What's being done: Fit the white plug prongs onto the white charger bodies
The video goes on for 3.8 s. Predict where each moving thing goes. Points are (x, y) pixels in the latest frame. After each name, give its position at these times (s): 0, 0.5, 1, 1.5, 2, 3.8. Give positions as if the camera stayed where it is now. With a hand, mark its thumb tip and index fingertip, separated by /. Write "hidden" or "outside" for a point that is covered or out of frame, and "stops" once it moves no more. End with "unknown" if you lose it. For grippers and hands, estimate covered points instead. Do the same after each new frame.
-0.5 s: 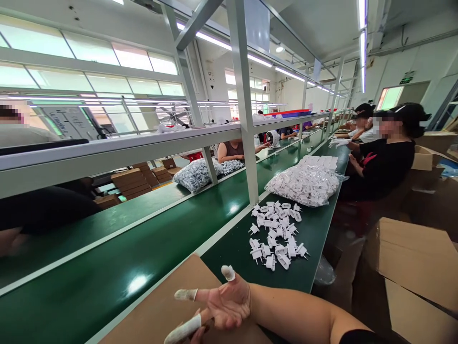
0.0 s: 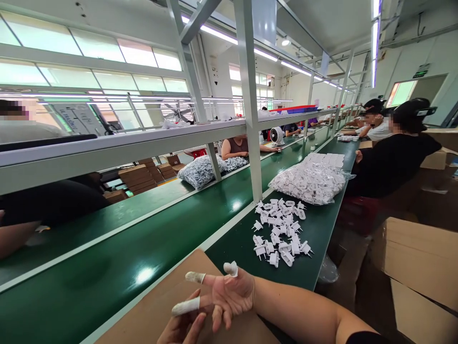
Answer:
right hand: (212, 260)/(184, 280) (208, 262)/(189, 280) (194, 297)/(211, 332) (205, 280)/(204, 323) (206, 288)/(202, 325) (215, 272)/(216, 259)

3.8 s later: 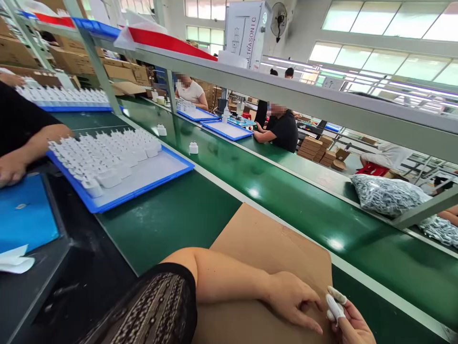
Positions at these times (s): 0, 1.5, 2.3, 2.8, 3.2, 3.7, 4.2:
left hand: (323, 343)/(323, 316) (314, 327)/(324, 332) (319, 323)/(320, 325) (317, 322)/(326, 322) (314, 329)/(324, 319) (314, 321)/(322, 324) (314, 315)/(316, 323)
right hand: (331, 307)/(332, 295) (312, 312)/(316, 283) (320, 311)/(346, 286) (321, 315)/(347, 288) (315, 310)/(343, 290) (314, 317)/(335, 286) (314, 312)/(342, 285)

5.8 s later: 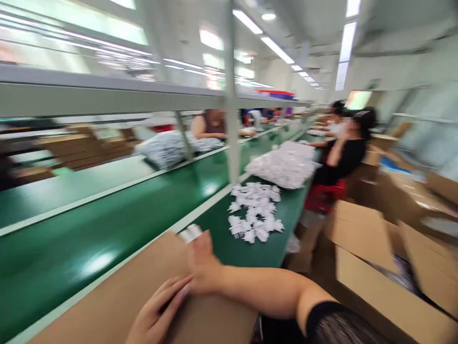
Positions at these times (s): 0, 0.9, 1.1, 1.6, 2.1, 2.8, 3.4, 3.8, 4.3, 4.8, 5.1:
left hand: (187, 294)/(195, 283) (167, 272)/(180, 268) (138, 273)/(155, 258) (125, 274)/(146, 258) (124, 274)/(150, 250) (130, 274)/(168, 251) (128, 275)/(168, 251) (126, 275)/(168, 251) (123, 274)/(167, 252) (126, 276)/(173, 256) (150, 272)/(159, 255)
right hand: (175, 297)/(183, 243) (174, 273)/(185, 229) (178, 256)/(179, 243) (187, 243)/(175, 253) (191, 236)/(182, 242) (163, 306)/(178, 312) (167, 307)/(180, 311) (168, 311)/(182, 312) (164, 289)/(180, 290) (164, 284)/(172, 292) (186, 246)/(181, 247)

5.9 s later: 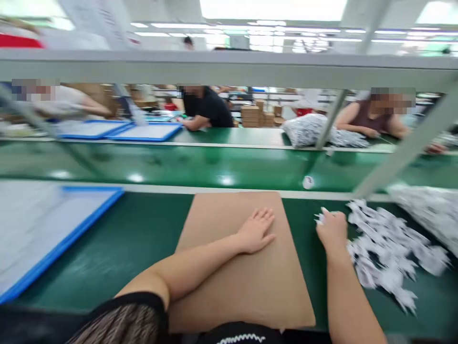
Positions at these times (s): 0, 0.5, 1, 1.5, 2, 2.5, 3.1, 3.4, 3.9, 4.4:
white charger body: (308, 182) (308, 182) (287, 180) (283, 188) (252, 225) (237, 224) (248, 229) (231, 181) (213, 175) (183, 178)
white plug prong cap: (321, 219) (287, 232) (300, 218) (311, 210) (249, 223) (223, 222) (252, 227) (233, 176) (211, 169) (180, 173)
left hand: (275, 236)/(276, 217) (268, 199)/(269, 196) (284, 185)/(275, 173) (277, 191)/(279, 186) (270, 233)/(268, 224) (269, 231)/(266, 229) (270, 229)/(269, 224) (237, 181)/(234, 178) (222, 178)/(212, 168) (276, 228)/(281, 222)
right hand: (321, 221)/(321, 210) (286, 218)/(284, 213) (285, 217)/(287, 219) (296, 210)/(295, 205) (273, 222)/(269, 218) (272, 222)/(264, 223) (270, 220)/(273, 205) (269, 219)/(265, 216) (271, 217)/(266, 223) (275, 226)/(268, 228)

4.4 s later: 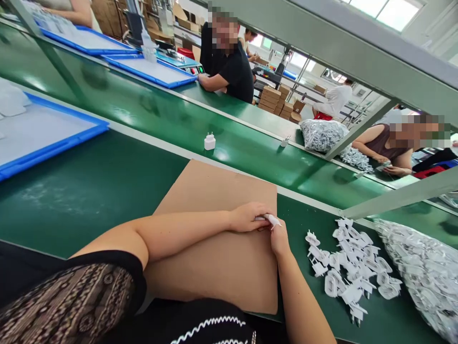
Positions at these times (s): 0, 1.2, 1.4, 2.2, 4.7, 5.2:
left hand: (268, 224)/(274, 219) (268, 221)/(270, 219) (268, 221)/(269, 218) (268, 220)/(275, 212) (260, 230)/(263, 223) (256, 226)/(261, 227)
right hand: (267, 222)/(259, 220) (267, 214)/(263, 228) (271, 211)/(265, 227) (272, 211)/(260, 221) (277, 211)/(270, 218) (262, 215)/(257, 221)

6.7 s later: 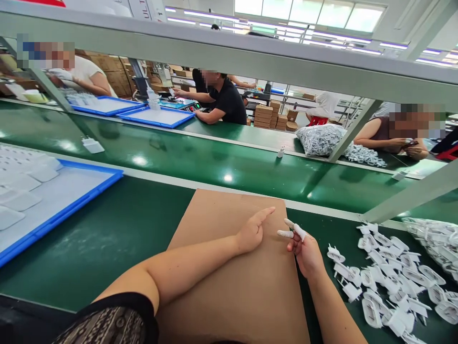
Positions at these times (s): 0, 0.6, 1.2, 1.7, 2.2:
left hand: (262, 226)/(275, 208) (283, 253)/(287, 240) (274, 237)/(283, 230) (278, 237)/(283, 235) (281, 241)/(284, 239)
right hand: (294, 225)/(284, 223) (283, 239)/(280, 255) (276, 236)/(274, 247) (277, 242)/(274, 252) (272, 244)/(272, 255)

